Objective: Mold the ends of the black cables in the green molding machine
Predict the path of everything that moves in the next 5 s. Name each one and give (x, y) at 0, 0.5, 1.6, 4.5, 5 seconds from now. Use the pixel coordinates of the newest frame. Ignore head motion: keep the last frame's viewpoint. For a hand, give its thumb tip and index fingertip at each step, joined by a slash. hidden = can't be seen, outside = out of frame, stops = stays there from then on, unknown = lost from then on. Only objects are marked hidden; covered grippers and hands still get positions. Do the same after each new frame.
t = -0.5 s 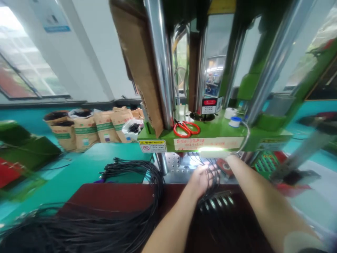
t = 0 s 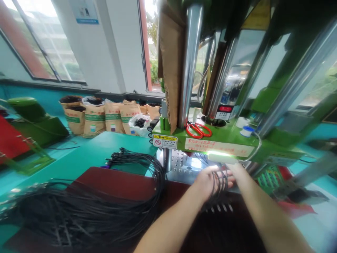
metal cable holder bar: hidden (212, 167) (221, 187) hidden hidden
small bunch of black cables: (219, 183) (234, 227) (117, 160) hidden hidden
small bunch of black cables: (221, 225) (221, 225) (221, 225) (202, 192) (200, 189)
left hand: (218, 167)/(226, 169) (243, 213)/(247, 220) (119, 154)/(120, 155) (198, 159)/(199, 160) (194, 163)/(193, 157)

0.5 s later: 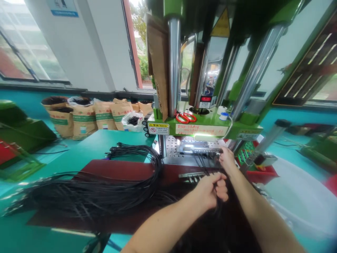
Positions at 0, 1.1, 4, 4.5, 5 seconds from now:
metal cable holder bar: (200, 150) (208, 165) hidden hidden hidden
small bunch of black cables: (214, 184) (117, 150) hidden hidden hidden
small bunch of black cables: (208, 196) (208, 196) (194, 173) (193, 171) (191, 171)
left hand: (220, 174)/(222, 177) (119, 145)/(120, 145) (189, 145)/(189, 145) (186, 148)/(185, 144) unknown
right hand: (220, 145)/(220, 148) (224, 168)/(224, 163) unknown

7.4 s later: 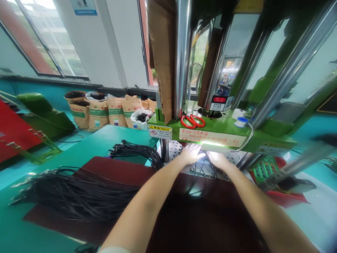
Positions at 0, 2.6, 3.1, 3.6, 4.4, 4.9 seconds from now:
small bunch of black cables: (200, 176) (199, 190) stops
left hand: (204, 154)/(202, 147) (131, 247)/(123, 225) (136, 245)/(135, 230) (135, 241)/(132, 231) (133, 244)/(129, 233) (133, 244)/(129, 232)
right hand: (208, 152)/(205, 152) (220, 210)/(209, 202) outside/(274, 249) outside/(271, 237) outside outside

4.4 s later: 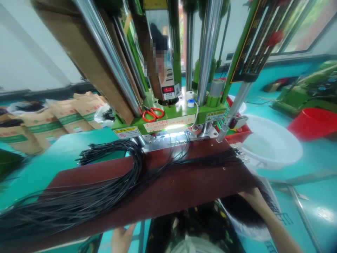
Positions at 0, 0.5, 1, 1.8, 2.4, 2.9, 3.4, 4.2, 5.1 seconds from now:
small bunch of black cables: hidden hidden hidden (211, 149) (218, 156) (225, 159) (240, 158) (241, 187) (237, 189)
left hand: (136, 216)/(131, 211) (136, 216)/(131, 211) (170, 233)/(172, 206) (205, 152)/(203, 150) (207, 160)/(205, 158) (212, 167)/(211, 166) (235, 159)/(230, 163) (236, 186)/(235, 191) (232, 195)/(231, 197)
right hand: (234, 184)/(237, 180) (233, 186)/(234, 176) (261, 171)/(258, 164) (246, 168)/(241, 164) (240, 169)/(234, 166) unknown

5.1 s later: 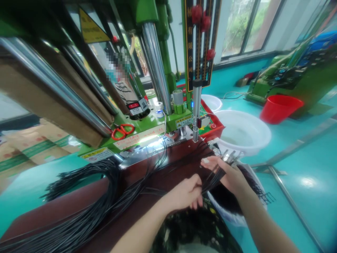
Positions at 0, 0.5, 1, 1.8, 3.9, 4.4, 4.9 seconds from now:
metal cable holder bar: hidden hidden hidden (173, 150) (182, 156) (184, 157) (181, 159)
small bunch of black cables: (207, 184) (199, 199) (201, 205) (175, 195) hidden (183, 189) (182, 192)
left hand: (203, 191)/(203, 192) (202, 192)/(207, 201) (203, 182)/(211, 191) (178, 177)/(178, 182) unknown
right hand: (217, 160)/(209, 159) (190, 165)/(180, 160) (185, 188)/(170, 185) (182, 152)/(180, 152) (193, 166)/(191, 159) (195, 166)/(192, 160) (192, 169)/(190, 162)

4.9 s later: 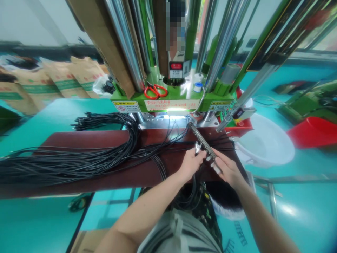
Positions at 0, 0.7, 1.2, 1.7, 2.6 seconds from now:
metal cable holder bar: (203, 143) (204, 148) (204, 148) (201, 150) (201, 151)
left hand: (206, 149)/(203, 155) (202, 148)/(201, 155) (189, 141)/(190, 150) (195, 147)/(188, 153) (184, 142)/(184, 149)

